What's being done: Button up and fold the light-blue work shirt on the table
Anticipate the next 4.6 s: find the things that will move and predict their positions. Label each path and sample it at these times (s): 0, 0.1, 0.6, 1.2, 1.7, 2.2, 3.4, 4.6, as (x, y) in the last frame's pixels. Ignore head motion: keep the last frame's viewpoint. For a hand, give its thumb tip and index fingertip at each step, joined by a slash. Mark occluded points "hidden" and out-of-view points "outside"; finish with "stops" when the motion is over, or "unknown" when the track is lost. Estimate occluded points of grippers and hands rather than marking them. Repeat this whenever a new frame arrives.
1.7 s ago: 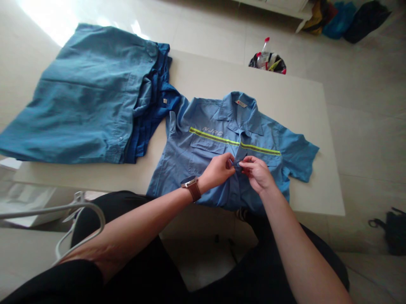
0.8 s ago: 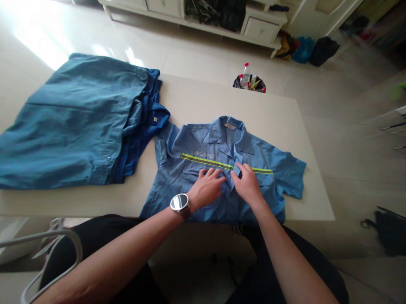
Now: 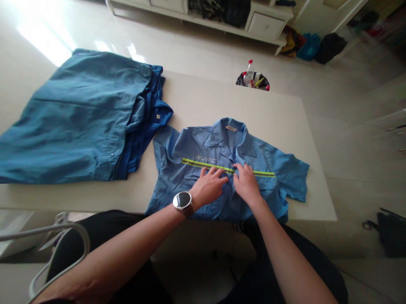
left hand: (220, 187)/(227, 183) (220, 187)/(227, 184) (224, 176)/(227, 173) (223, 175)/(226, 175) (224, 174)/(227, 176) (224, 175)/(227, 176) (225, 173)/(226, 172) (225, 175)/(222, 169)
right hand: (236, 173)/(230, 166) (236, 172)/(231, 167) (233, 172)/(228, 171) (233, 172)/(225, 167) (234, 174)/(227, 171) (231, 173)/(229, 167) (230, 173)/(229, 175) (227, 171)/(231, 173)

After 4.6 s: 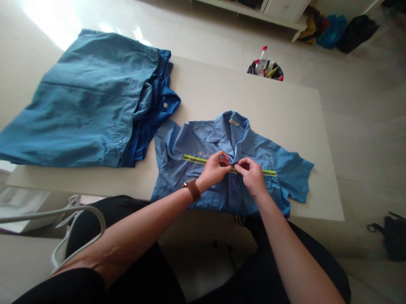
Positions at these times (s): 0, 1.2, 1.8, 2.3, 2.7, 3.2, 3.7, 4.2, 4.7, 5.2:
light-blue work shirt with yellow stripe: (230, 171) (230, 172) (231, 172) (231, 172) (231, 172) (228, 174) (233, 160) (233, 158) (237, 162) (240, 165)
left hand: (232, 168)/(229, 162) (233, 169)/(232, 162) (232, 171)/(234, 161) (234, 171)/(235, 162) (230, 169)/(234, 165) (214, 162)/(215, 147) (227, 131)/(229, 116) (216, 151)/(221, 140) (174, 171)/(168, 169) (182, 190)/(180, 178)
right hand: (234, 164)/(238, 166) (235, 161)/(238, 167) (238, 165)/(240, 169) (235, 162)/(237, 169) (238, 162)/(239, 165) (249, 168)/(252, 157) (261, 134)/(264, 123) (261, 157)/(259, 146) (292, 192)/(292, 191) (294, 201)/(298, 195)

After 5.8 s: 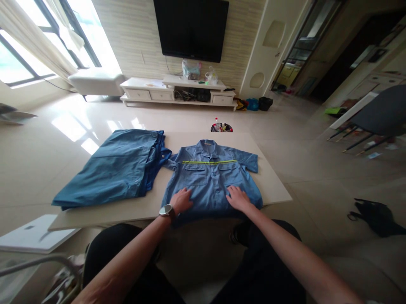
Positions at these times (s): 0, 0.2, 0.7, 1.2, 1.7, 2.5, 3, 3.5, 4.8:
light-blue work shirt with yellow stripe: (210, 180) (209, 180) (210, 184) (211, 184) (212, 186) (212, 188) (211, 188) (210, 186) (206, 185)
left hand: (190, 202)/(190, 198) (202, 190)/(204, 181) (193, 195)/(195, 184) (190, 190)/(191, 181) (207, 159)/(207, 153) (206, 152)/(205, 145) (198, 185)/(202, 176) (196, 184)/(197, 178) (179, 174)/(178, 173)
right hand: (227, 197)/(226, 190) (217, 189)/(215, 181) (228, 187)/(226, 179) (231, 184)/(231, 180) (218, 156)/(218, 152) (218, 152)/(217, 148) (263, 173)/(265, 176) (255, 161)/(256, 159) (240, 186)/(238, 178)

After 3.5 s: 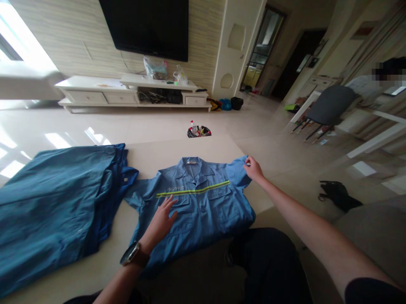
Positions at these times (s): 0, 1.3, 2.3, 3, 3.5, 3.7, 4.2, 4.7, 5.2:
light-blue work shirt with yellow stripe: (195, 207) (189, 208) (190, 209) (193, 207) (192, 207) (194, 205) (193, 198) (188, 189) (189, 197)
left hand: (176, 211)/(178, 201) (151, 203)/(150, 200) (162, 201)/(160, 185) (157, 215)/(158, 218) (155, 200)/(153, 188) (163, 201)/(164, 188) (164, 176)/(165, 167) (162, 202)/(166, 189) (134, 268)/(142, 264)
right hand: (241, 167)/(241, 164) (229, 198)/(225, 188) (225, 202)/(219, 193) (226, 202)/(219, 193) (225, 202)/(219, 193) (225, 199)/(219, 190) (214, 174)/(209, 168) (217, 179)/(213, 173) (252, 216)/(245, 218)

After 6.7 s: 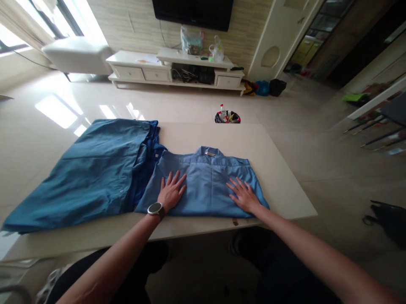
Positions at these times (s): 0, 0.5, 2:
light-blue work shirt with yellow stripe: (208, 186) (236, 185) (263, 161)
left hand: (185, 186)/(186, 176) (208, 199)/(210, 187) (202, 202)/(208, 197)
right hand: (231, 196)/(226, 184) (261, 179)/(258, 172) (263, 184)/(259, 174)

